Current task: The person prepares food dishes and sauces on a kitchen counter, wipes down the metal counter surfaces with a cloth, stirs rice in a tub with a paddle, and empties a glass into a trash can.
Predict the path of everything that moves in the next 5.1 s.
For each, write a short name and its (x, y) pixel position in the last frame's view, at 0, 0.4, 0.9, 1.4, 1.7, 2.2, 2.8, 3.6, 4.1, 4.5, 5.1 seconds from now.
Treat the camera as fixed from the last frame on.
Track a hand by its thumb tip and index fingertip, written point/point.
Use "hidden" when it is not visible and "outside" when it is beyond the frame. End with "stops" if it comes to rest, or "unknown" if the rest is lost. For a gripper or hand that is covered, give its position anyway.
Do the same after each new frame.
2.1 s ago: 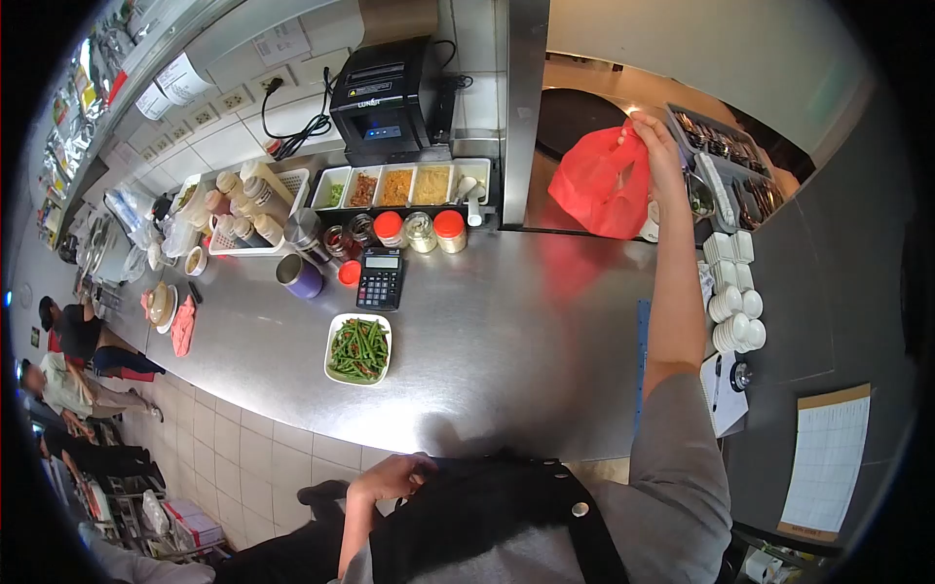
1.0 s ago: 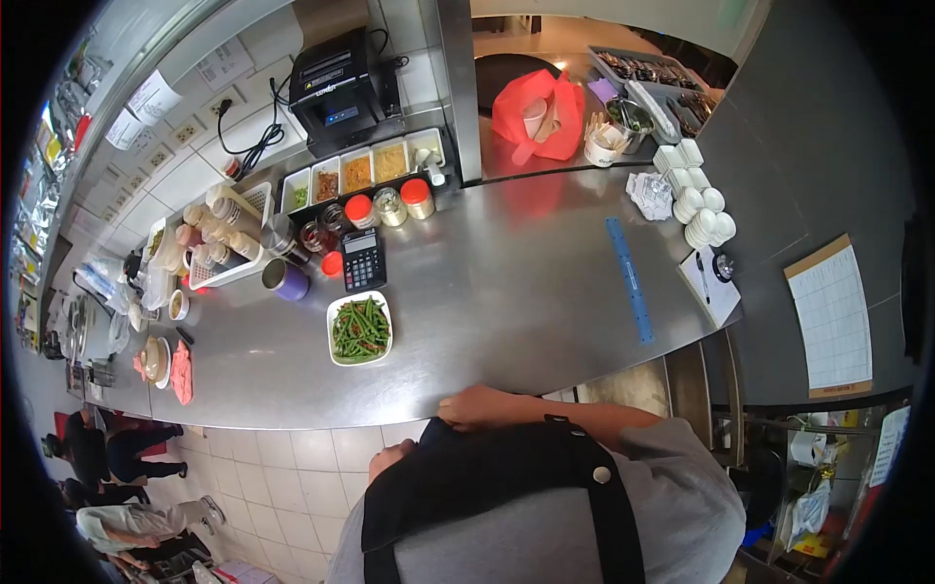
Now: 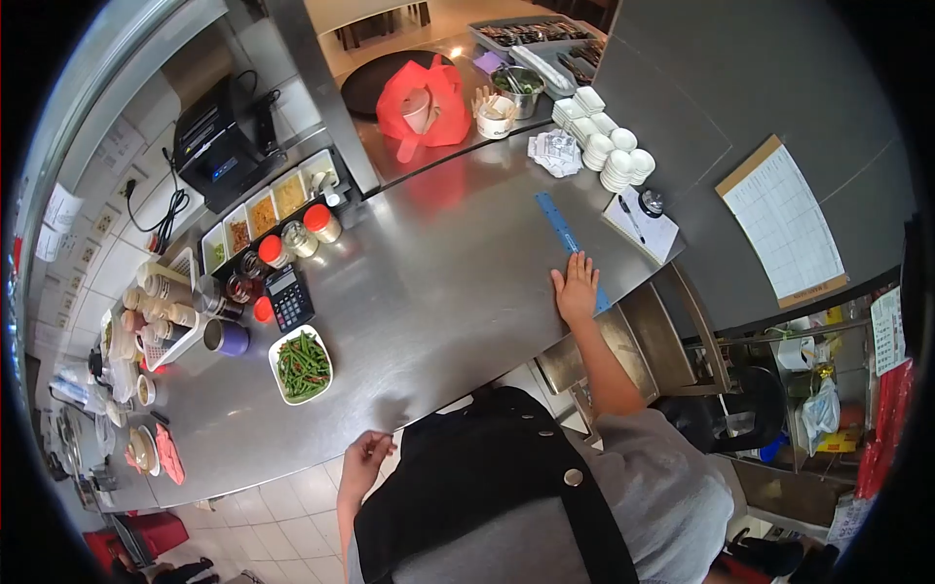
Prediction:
white dish of green beans: (301, 365) (301, 365) (301, 365) (321, 356) (276, 386) (286, 374) (286, 374) (324, 358) (314, 361) (300, 364) (296, 366)
clay pot of braised food: (143, 450) (143, 450) (143, 450) (143, 450) (143, 450) (143, 450) (152, 461) (248, 426) (257, 396) stops
beige clay pot lid: (139, 450) (139, 450) (139, 450) (139, 450) (139, 450) (139, 450) (147, 460) (240, 427) (247, 396) (252, 397) (202, 394)
round white plate: (148, 451) (148, 451) (148, 451) (148, 451) (148, 451) (148, 451) (157, 461) (246, 429) (267, 398) stops
large pink cloth: (169, 454) (169, 454) (169, 454) (169, 454) (169, 454) (169, 454) (155, 426) stops
left hand: (388, 437)/(391, 438) (422, 435)/(428, 432) (394, 474)/(394, 467) (282, 504)/(287, 500) (199, 493)/(203, 488) (162, 480)/(165, 477) (167, 477)/(168, 478) (241, 456)/(239, 448) (231, 423)/(228, 420) (238, 409)/(224, 379) (178, 405)/(185, 392)
right hand: (555, 266)/(575, 249) (538, 240)/(538, 225) (344, 364)/(340, 354) (341, 357)/(340, 344) (246, 369)/(243, 349) (199, 488)/(194, 483) (170, 448)/(163, 440) (348, 373)/(354, 363) (343, 370)/(344, 365) (332, 376)/(334, 370) (333, 373)/(339, 366)

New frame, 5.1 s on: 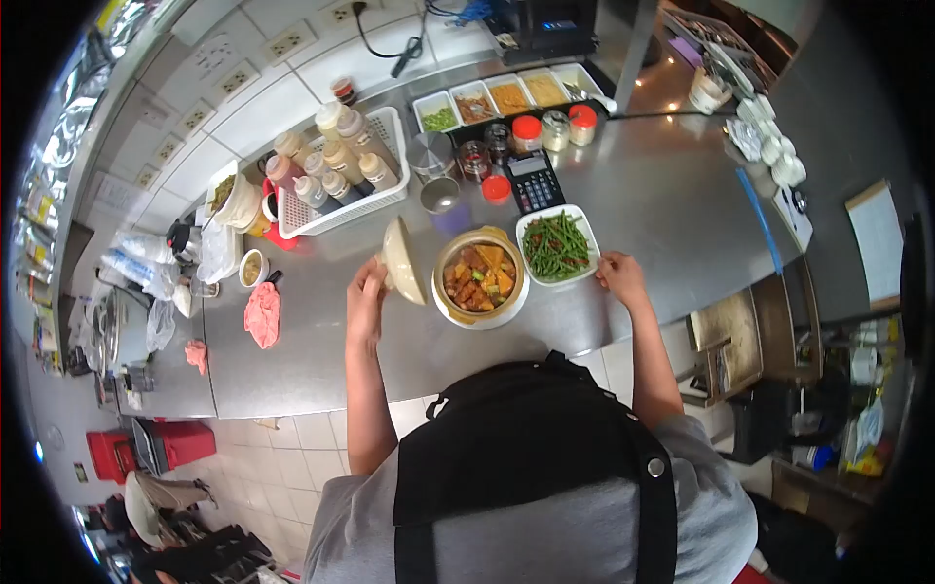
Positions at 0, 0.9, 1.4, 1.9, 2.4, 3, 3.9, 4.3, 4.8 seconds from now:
clay pot of braised food: (479, 276) (479, 276) (479, 276) (479, 276) (479, 276) (479, 276) (448, 290) (447, 290) (439, 290)
beige clay pot lid: (402, 261) (372, 389) (383, 335) (371, 376) (375, 357) stops
round white plate: (481, 283) (481, 283) (481, 283) (481, 283) (481, 283) (481, 283) (447, 301) stops
large pink cloth: (263, 314) (263, 314) (263, 314) (263, 314) (263, 314) (261, 312) (385, 265) (386, 262) (398, 242)
small squeeze bottle of tan sauce: (377, 171) (377, 159) (526, 230) (393, 164) (363, 178) (370, 173) stops
left hand: (380, 263)/(389, 251) (346, 414)/(358, 391) (353, 357)/(369, 337) (349, 399)/(357, 379) (380, 359)/(351, 348) (278, 328)/(268, 325) (388, 292)/(390, 284) (400, 271)/(394, 264) (416, 255)/(420, 238)
right hand: (600, 260)/(598, 256) (359, 171)/(371, 144) (508, 248)/(497, 245) (386, 192)/(384, 152) (355, 187)/(357, 153) (529, 322)/(536, 293) (488, 285)/(483, 257) stops

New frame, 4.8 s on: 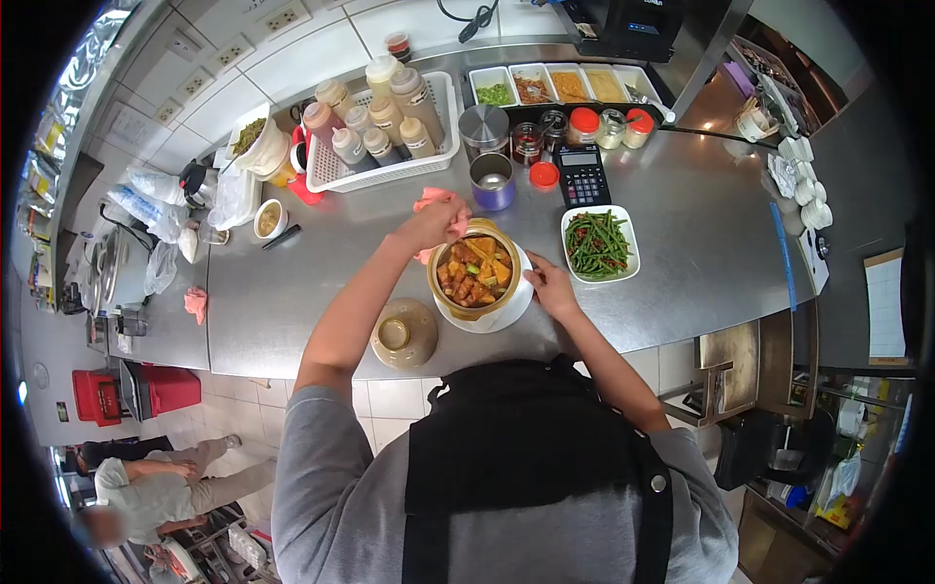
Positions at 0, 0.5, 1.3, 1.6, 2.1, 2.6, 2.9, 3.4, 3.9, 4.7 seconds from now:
clay pot of braised food: (475, 270) (477, 281) (480, 278) (480, 277) (483, 280) (491, 280) stops
beige clay pot lid: (403, 333) (403, 333) (403, 333) (403, 333) (403, 333) (403, 333) (403, 333) (404, 330) (407, 328) (510, 279)
round white plate: (485, 286) (494, 284) (494, 284) (494, 284) (494, 284) (496, 285) (497, 289) stops
large pink cloth: (435, 213) (421, 244) (429, 247) (438, 238) (426, 219) stops
left hand: (455, 230)/(463, 212) (433, 263)/(424, 250) (451, 243)/(454, 230) (478, 234)/(480, 228) (392, 225)/(399, 213) (474, 317)/(474, 319) (462, 308)/(463, 312) (415, 340)/(399, 314) (409, 334)/(390, 308) (508, 293)/(508, 251)
right hand: (528, 273)/(528, 248) (510, 298)/(518, 269) (516, 288)/(520, 260) (518, 286)/(516, 263) (521, 289)/(521, 261) (528, 283)/(522, 259) (536, 277)/(525, 251) (551, 290)/(553, 275) (548, 298)/(548, 273) (544, 300)/(545, 288)

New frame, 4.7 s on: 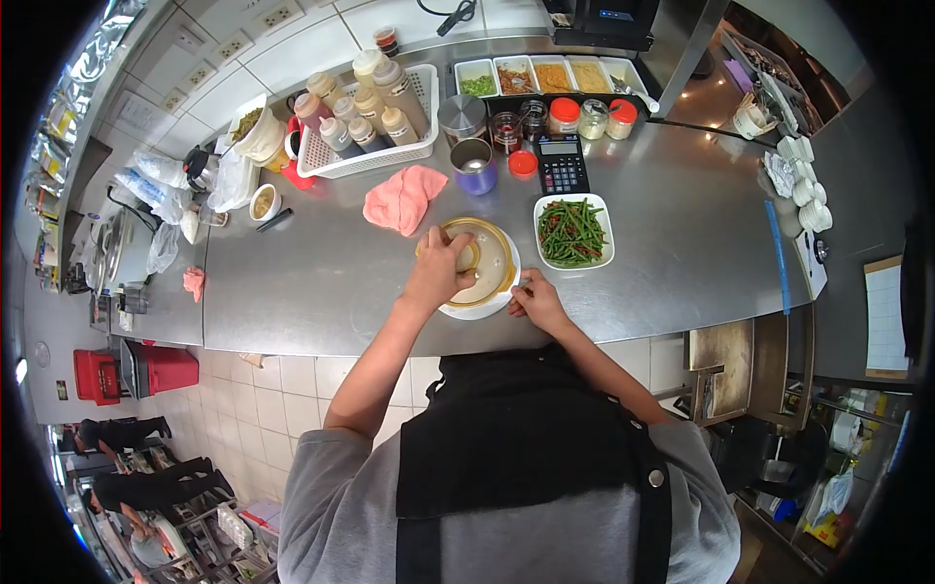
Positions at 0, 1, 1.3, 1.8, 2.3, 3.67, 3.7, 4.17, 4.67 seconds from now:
white dish of green beans: (573, 231) (627, 229) (654, 224) stops
clay pot of braised food: (479, 269) (512, 248) (561, 234) stops
beige clay pot lid: (473, 260) (512, 243) (562, 227) stops
round white plate: (476, 273) (513, 256) (559, 242) stops
left hand: (471, 274)/(472, 233) (484, 276)/(472, 270) (521, 314)/(517, 323) (490, 397)/(500, 411) (479, 445)/(484, 441) (620, 379)/(612, 397) (616, 383)/(608, 401) (636, 457)/(638, 464) (611, 419)/(608, 420)
right hand: (514, 285)/(517, 273) (656, 251)/(654, 241) (688, 245)/(687, 239) (535, 305)/(541, 301) (524, 404)/(519, 399) (791, 166)/(792, 170) (790, 164)/(792, 168) (790, 157)/(795, 162) (801, 137)/(801, 140)

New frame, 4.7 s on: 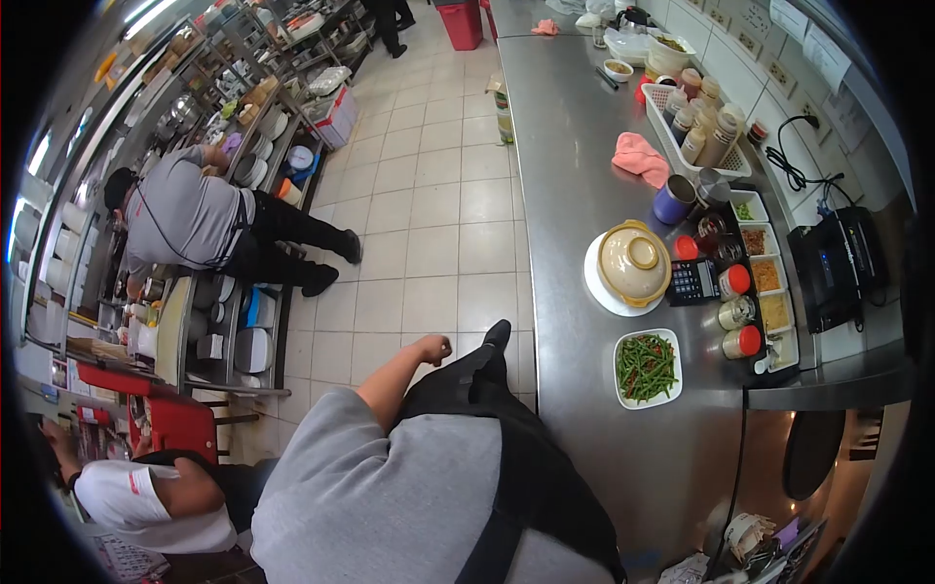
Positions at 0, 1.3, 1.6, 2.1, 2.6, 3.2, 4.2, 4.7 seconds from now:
white dish of green beans: (647, 368) (647, 368) (647, 368) (647, 368) (647, 368) (647, 368) (654, 394) (640, 408)
clay pot of braised food: (631, 266) (631, 266) (631, 266) (631, 266) (631, 266) (631, 266) (621, 283) (639, 317)
beige clay pot lid: (637, 260) (637, 260) (637, 260) (637, 260) (637, 260) (637, 260) (630, 277) (649, 308)
round white plate: (625, 273) (625, 273) (625, 273) (625, 273) (625, 273) (625, 273) (613, 286) (630, 317)
large pink cloth: (640, 158) (640, 158) (640, 158) (634, 156) (555, 116) (554, 91) stops
small white rectangular sauce dish: hidden (561, 215) (581, 215) (601, 210) stops
left hand: (451, 350)/(449, 350) (525, 182)/(531, 184) (584, 147)/(598, 141) (632, 172)/(650, 170) (550, 128)/(568, 122) (587, 134)/(597, 132) (591, 270)/(592, 268) (599, 277)/(590, 287)
right hand: (738, 574)/(732, 580) (550, 209)/(561, 200) (568, 208)/(594, 195) (576, 192)/(596, 190) (548, 176)/(562, 174) (590, 335)/(594, 355) (635, 431)/(633, 426) (618, 443)/(615, 442)

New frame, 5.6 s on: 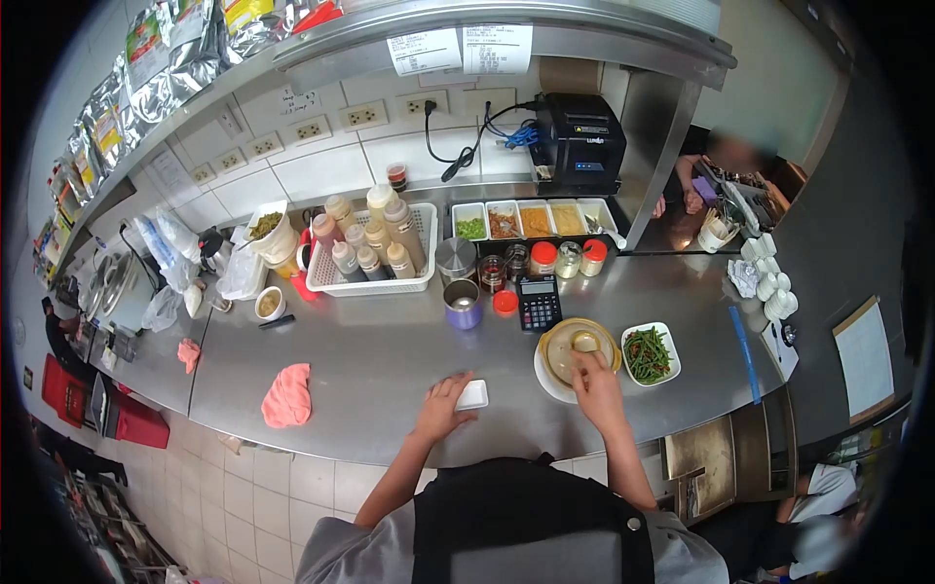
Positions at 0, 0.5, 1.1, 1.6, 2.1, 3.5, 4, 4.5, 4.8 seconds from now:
small white rectangular sauce dish: (470, 394) (467, 392) (473, 391) (475, 395) (477, 392) (517, 309) (545, 259) (526, 282) (486, 363)
small metal tongs: (596, 223) (596, 223) (596, 223) (594, 212) (600, 209) (582, 212) (565, 256) (592, 217) (593, 212)
left hand: (472, 413)/(470, 371) (465, 408)/(462, 370) (475, 407)/(461, 371) (482, 412)/(460, 378) (483, 407)/(462, 373) (519, 321)/(492, 273) (545, 275)/(528, 217) (527, 298)/(507, 250) (494, 377)/(465, 344)
right hand: (575, 368)/(573, 352) (578, 364)/(576, 352) (624, 278)/(622, 276) (588, 214)/(596, 214) (598, 210)/(604, 206) (590, 212)/(589, 206) (586, 255)/(579, 244) (599, 221)/(603, 214) (593, 207)/(600, 210)

